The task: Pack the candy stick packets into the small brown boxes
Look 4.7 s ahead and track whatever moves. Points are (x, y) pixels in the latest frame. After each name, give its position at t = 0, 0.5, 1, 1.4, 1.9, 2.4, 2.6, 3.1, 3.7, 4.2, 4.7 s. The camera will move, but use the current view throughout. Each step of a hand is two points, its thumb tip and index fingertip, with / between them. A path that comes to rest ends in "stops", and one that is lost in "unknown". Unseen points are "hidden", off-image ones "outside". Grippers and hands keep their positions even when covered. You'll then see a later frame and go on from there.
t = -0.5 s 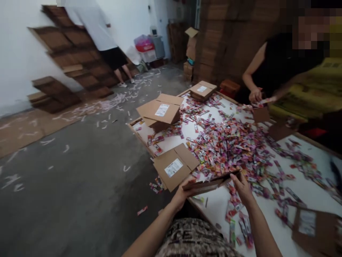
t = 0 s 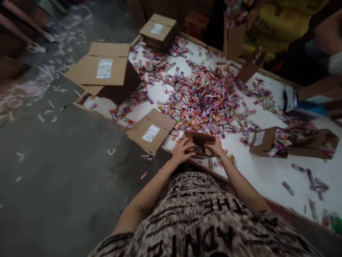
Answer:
small brown box with white label: (200, 145) (194, 148) (192, 147) (195, 140) (176, 145) (185, 132) (194, 124) (197, 128) (188, 133) (197, 133) (195, 131)
handful of candy stick packets: hidden hidden hidden hidden hidden hidden (210, 115) (205, 118) (187, 130) (198, 131) (194, 132)
left hand: (194, 151)/(193, 142) (191, 145)/(186, 142) (196, 147)/(196, 148) (193, 153)/(195, 138) (168, 147)/(164, 148) (180, 136)/(176, 136) (188, 128)/(184, 128) (194, 132)/(191, 133) (183, 135)/(186, 123) (199, 138)/(198, 138) (188, 117)/(187, 118)
right hand: (204, 144)/(210, 137) (203, 147)/(202, 146) (200, 147)/(197, 149) (204, 126)/(203, 127) (201, 114)/(200, 109) (226, 108)/(230, 111) (210, 112)/(212, 112) (205, 122)/(206, 118) unknown

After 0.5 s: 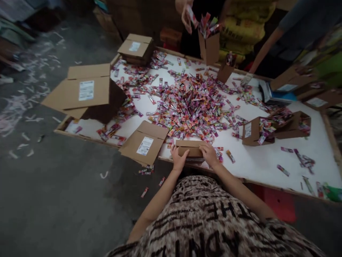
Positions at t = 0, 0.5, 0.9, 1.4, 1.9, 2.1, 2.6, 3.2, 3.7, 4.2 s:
small brown box with white label: (191, 150) (188, 149) (190, 141) (173, 150) (179, 136) (187, 126) (190, 130) (182, 136) (190, 135) (189, 133)
handful of candy stick packets: hidden hidden hidden hidden hidden (200, 116) (195, 119) (180, 134) (191, 133) (187, 135)
left hand: (187, 148)/(182, 146) (192, 149)/(193, 149) (190, 156)/(190, 140) (165, 155)/(162, 157) (175, 141)/(171, 142) (181, 133)/(178, 133) (188, 135)/(185, 136) (178, 140)/(178, 127) (193, 140)/(193, 140) (179, 122)/(178, 123)
right hand: (199, 147)/(198, 146) (196, 149)/(193, 151) (196, 127)/(195, 128) (192, 116)/(189, 112) (213, 107)/(217, 108) (199, 113)/(201, 113) (196, 124)/(197, 119) unknown

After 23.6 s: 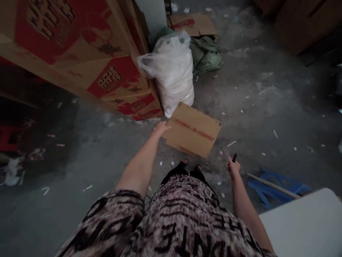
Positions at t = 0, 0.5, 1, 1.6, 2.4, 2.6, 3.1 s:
black utility knife: hidden (227, 166) (196, 137) (191, 135) (188, 128) (188, 125) (188, 123)
left hand: (172, 128)/(167, 123) (177, 165)/(173, 164) unknown

